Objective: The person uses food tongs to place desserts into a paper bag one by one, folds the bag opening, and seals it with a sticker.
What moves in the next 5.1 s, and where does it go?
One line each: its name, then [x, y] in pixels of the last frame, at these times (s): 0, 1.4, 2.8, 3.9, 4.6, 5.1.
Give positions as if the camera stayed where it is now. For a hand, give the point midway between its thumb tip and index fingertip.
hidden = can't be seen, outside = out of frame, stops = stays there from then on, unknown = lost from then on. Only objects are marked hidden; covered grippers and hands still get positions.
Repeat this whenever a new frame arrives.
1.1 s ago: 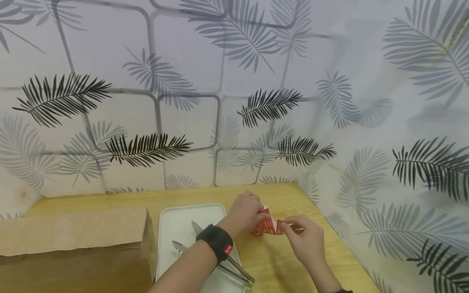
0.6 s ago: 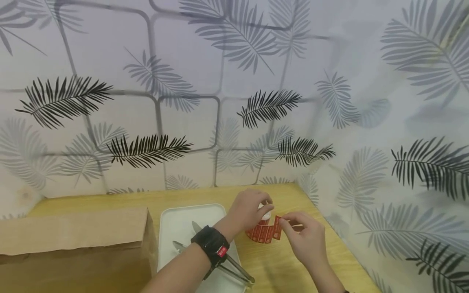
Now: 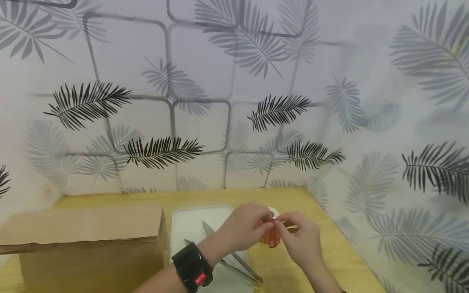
brown paper bag: [89, 247] [89, 247] [95, 252] [101, 256] [102, 256] hidden
red sticker: [274, 234] [158, 263] [96, 247] [100, 248] [103, 245] hidden
left hand: [270, 218] [165, 236] [105, 222] [105, 229] [104, 233] unknown
right hand: [272, 215] [170, 231] [115, 207] [115, 213] [118, 215] unknown

